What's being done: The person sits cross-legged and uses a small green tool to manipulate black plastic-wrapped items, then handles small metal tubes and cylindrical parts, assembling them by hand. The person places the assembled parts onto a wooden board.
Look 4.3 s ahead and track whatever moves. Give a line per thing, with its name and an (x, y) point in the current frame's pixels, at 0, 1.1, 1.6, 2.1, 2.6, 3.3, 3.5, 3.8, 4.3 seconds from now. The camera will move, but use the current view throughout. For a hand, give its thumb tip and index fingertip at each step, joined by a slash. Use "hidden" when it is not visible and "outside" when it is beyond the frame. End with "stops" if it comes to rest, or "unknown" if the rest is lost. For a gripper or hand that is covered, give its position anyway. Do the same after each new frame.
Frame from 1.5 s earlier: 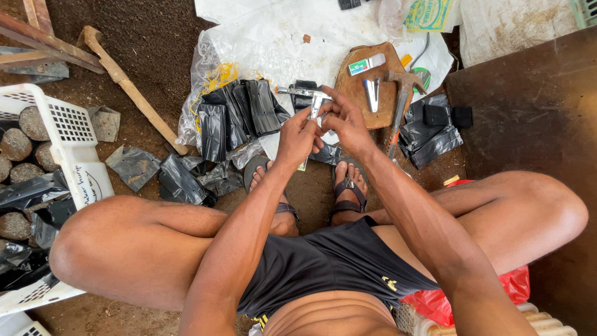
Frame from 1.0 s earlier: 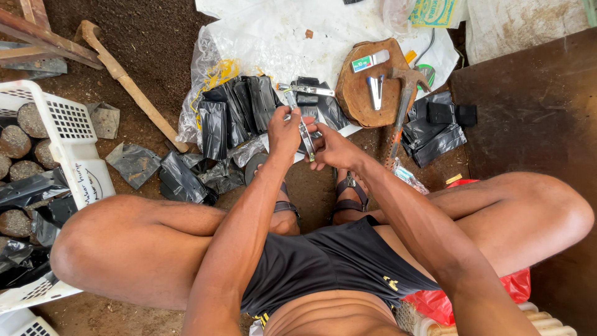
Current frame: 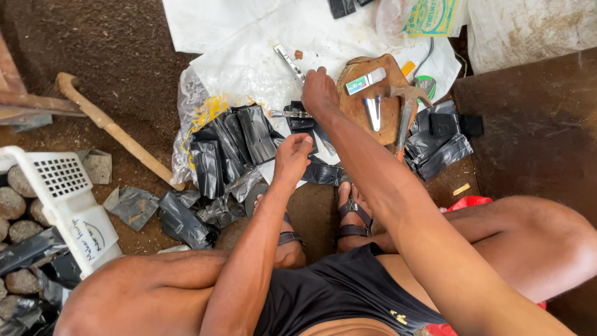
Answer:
metal stapler with green tips: (291, 63) (292, 92) stops
metal stapler with blue tips: (373, 113) (339, 140) (334, 156) (333, 163) (314, 184) (317, 188) (316, 191) (322, 186) (315, 171)
left hand: (310, 139)/(310, 138) (344, 151)/(345, 141) (323, 158)/(323, 155) (333, 171)/(329, 181) (343, 167)/(333, 185) (334, 175)/(333, 189) (338, 180)/(341, 189) (325, 196)/(350, 176) (330, 156)/(333, 168)
right hand: (306, 86)/(310, 82) (346, 160)/(355, 150) (357, 157)/(357, 150) (350, 165)/(344, 153) (342, 172)/(336, 159) (339, 179)/(334, 170) (340, 179)/(335, 172) (351, 172)/(346, 166) (369, 116)/(367, 110)

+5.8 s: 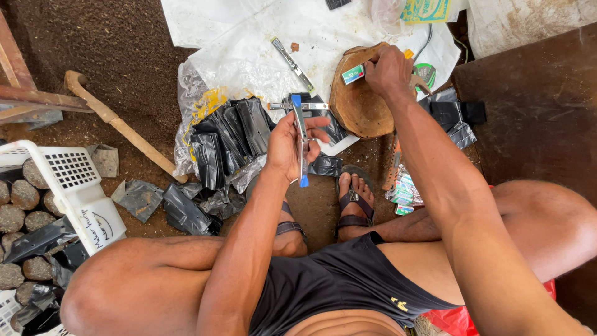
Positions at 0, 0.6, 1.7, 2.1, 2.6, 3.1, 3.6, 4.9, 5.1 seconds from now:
metal stapler with blue tips: (300, 140) (294, 138) (302, 131) (303, 132) (308, 132) (319, 134) (323, 142) (304, 176) (304, 176)
small strip of staples: hidden hidden (356, 106) (358, 107) (352, 109) (355, 107) hidden (310, 169) (310, 171)
left hand: (293, 110)/(327, 120) (285, 108)/(323, 114) (300, 125)/(308, 131) (314, 133)/(313, 126) (314, 132)/(305, 128) (318, 142)/(315, 129) (318, 149)/(309, 141) (308, 181)/(303, 164) (309, 182)/(303, 164)
right hand: (368, 65)/(375, 63) (366, 63)/(374, 64) (369, 102)/(369, 95) (356, 114)/(358, 99) (356, 115)/(356, 103) (357, 111)/(360, 109) (335, 100)/(333, 93) (320, 180)/(314, 173) (320, 182)/(315, 175)

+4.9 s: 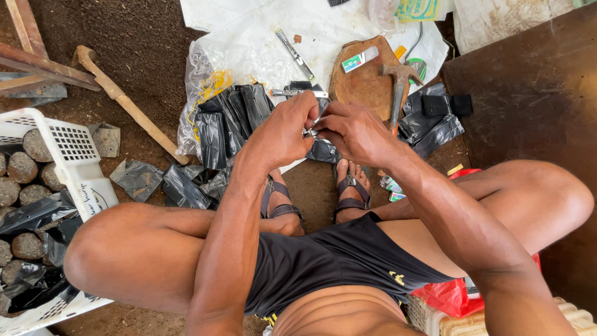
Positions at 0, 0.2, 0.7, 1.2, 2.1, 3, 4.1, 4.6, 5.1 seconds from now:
metal stapler with blue tips: (309, 132) (309, 132) (309, 132) (311, 135) (297, 157) (312, 133) (319, 143) (301, 125) (328, 141)
left hand: (312, 138)/(309, 117) (314, 138)/(310, 117) (313, 140)/(311, 116) (302, 145)/(300, 129) (308, 147)/(304, 141) (315, 130)/(309, 107) (320, 138)/(311, 115) (297, 119)/(288, 110) (322, 148)/(323, 139)
right hand: (324, 138)/(319, 129) (323, 139)/(319, 132) (326, 143)/(320, 136) (315, 142)/(312, 131) (313, 136)/(307, 123) (313, 115)/(315, 119) (322, 118)/(321, 99) (303, 152)/(311, 103) (318, 137)/(323, 134)

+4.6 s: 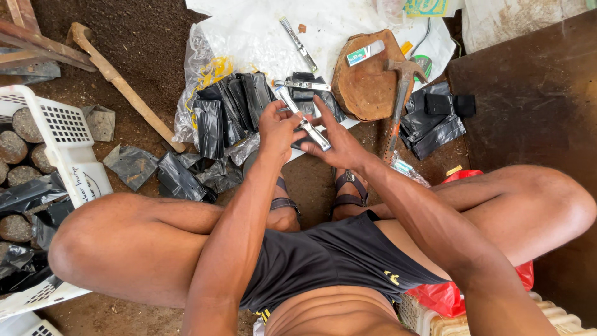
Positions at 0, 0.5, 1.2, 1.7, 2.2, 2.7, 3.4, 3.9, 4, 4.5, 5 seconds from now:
metal stapler with yellow tips: (302, 85) (302, 85) (302, 85) (297, 75) (290, 60) (295, 52) (287, 108) (287, 108) (287, 108) (287, 108) hidden
metal stapler with blue tips: (304, 120) (330, 137) (338, 114) (311, 90) (305, 72) (311, 65) (344, 100) (364, 107) (365, 110) (370, 116) (361, 104)
folded black plastic bag: (306, 94) (306, 94) (306, 94) (306, 94) (306, 94) (306, 94) (298, 90) (319, 102) (324, 113) (326, 118) (311, 103)
left hand: (300, 114)/(291, 104) (324, 144)/(325, 135) (292, 118)/(286, 117) (304, 110)/(287, 112) (304, 115)/(293, 116) (306, 125)/(301, 129) (303, 104)/(298, 115) (310, 115)/(310, 86) (308, 107)/(317, 93) (318, 108)/(323, 96) (304, 99)/(302, 79)
right hand: (305, 148)/(315, 98) (321, 133)/(326, 130) (330, 119)/(333, 121) (312, 92)/(311, 83) (308, 76)/(308, 72) (309, 74)/(313, 67) (322, 112)/(325, 106) (339, 120)/(340, 113) (340, 125)/(342, 117) (346, 133)/(346, 126) (336, 117)/(339, 109)

